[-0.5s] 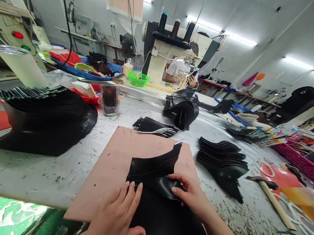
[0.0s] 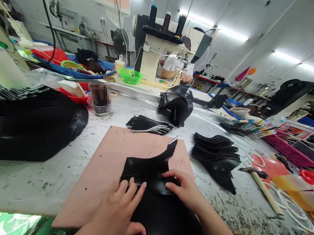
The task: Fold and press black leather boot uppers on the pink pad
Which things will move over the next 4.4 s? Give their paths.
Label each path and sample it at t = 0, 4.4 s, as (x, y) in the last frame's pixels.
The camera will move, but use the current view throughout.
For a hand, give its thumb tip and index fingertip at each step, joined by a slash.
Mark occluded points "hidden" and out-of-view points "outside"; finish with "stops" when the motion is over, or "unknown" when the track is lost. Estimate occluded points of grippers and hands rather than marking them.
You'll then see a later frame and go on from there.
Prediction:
small black leather panel: (150, 171) (166, 187)
left hand: (147, 233)/(144, 185) (133, 190)/(133, 186)
right hand: (167, 184)/(161, 176) (138, 188)/(133, 197)

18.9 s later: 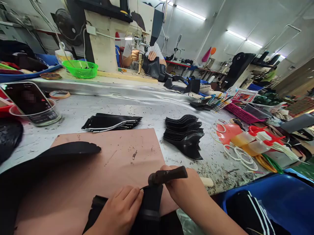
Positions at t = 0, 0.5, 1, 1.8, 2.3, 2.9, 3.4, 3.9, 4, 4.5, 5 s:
wooden-handled hammer: (178, 177) (170, 176) (167, 181) (166, 179) (165, 184) (165, 180) (200, 178) (190, 200) (190, 199) (197, 187) (188, 184)
small black leather panel: (133, 206) (133, 209) (131, 210) (131, 211) (131, 211) (130, 213) (132, 209) stops
left hand: (134, 198)/(146, 194) (133, 207)/(143, 200) (130, 207)/(141, 203) (131, 212)/(140, 204) (129, 214)/(141, 204) (126, 217)/(139, 207) (128, 211)/(137, 213) (155, 181)/(157, 186) (155, 181)/(157, 187) (152, 186)/(157, 194) (152, 186)/(155, 196)
right hand: (167, 178)/(162, 182) (160, 178)/(156, 180) (157, 180)/(154, 182) (158, 180)/(154, 184) (156, 181)/(152, 183) (158, 181)/(154, 185) (182, 174)/(172, 169) (180, 195)/(175, 198) (180, 194)/(176, 197) (181, 182)/(172, 177) (177, 180)/(174, 183)

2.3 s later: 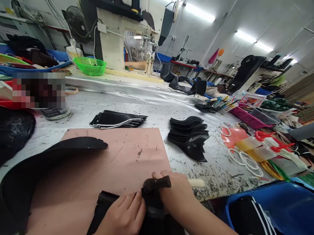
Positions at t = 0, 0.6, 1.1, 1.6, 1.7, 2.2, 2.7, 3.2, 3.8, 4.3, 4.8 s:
wooden-handled hammer: (169, 183) (170, 179) (206, 180) (193, 201) (193, 200) (201, 189) (193, 185) (189, 181) (185, 178) (178, 181) (180, 187)
small black leather panel: (136, 207) (135, 209) (137, 205) (136, 204) (137, 205) (138, 204) (139, 204) (138, 200) (137, 205) (138, 205) (137, 208)
left hand: (134, 210)/(145, 201) (131, 212)/(144, 204) (133, 207)/(141, 209) (159, 180)/(161, 185) (159, 179)/(161, 186) (156, 185)/(161, 193) (157, 185)/(159, 194) (155, 182)/(158, 193) (148, 193)/(156, 194) (142, 200)/(154, 198) (134, 199)/(144, 197)
right hand: (160, 180)/(156, 181) (162, 179)/(158, 184) (188, 174)/(177, 169) (184, 195)/(179, 198) (184, 194)/(179, 197) (185, 182)/(176, 177) (182, 181)/(178, 183) (181, 179)/(177, 181) (176, 177)/(172, 179) (168, 178)/(166, 181) (163, 182)/(160, 186)

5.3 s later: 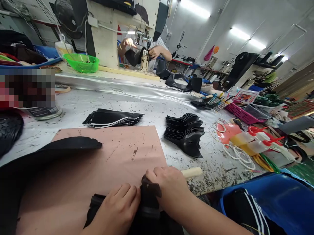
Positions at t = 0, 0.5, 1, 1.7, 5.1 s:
wooden-handled hammer: (164, 181) (164, 177) (182, 176) (165, 179) (182, 187)
small black leather panel: (132, 206) (131, 206) (131, 206) (128, 209) (143, 162)
large black leather boot upper: (37, 159) (37, 159) (37, 159) (37, 159) (111, 215)
left hand: (128, 200)/(138, 197) (128, 197)/(138, 196) (124, 210)/(136, 202) (126, 213)/(136, 205) outside
right hand: (155, 180)/(152, 182) (154, 177)/(151, 180) (170, 170)/(160, 166) (151, 173)/(145, 172) (139, 185)/(140, 166)

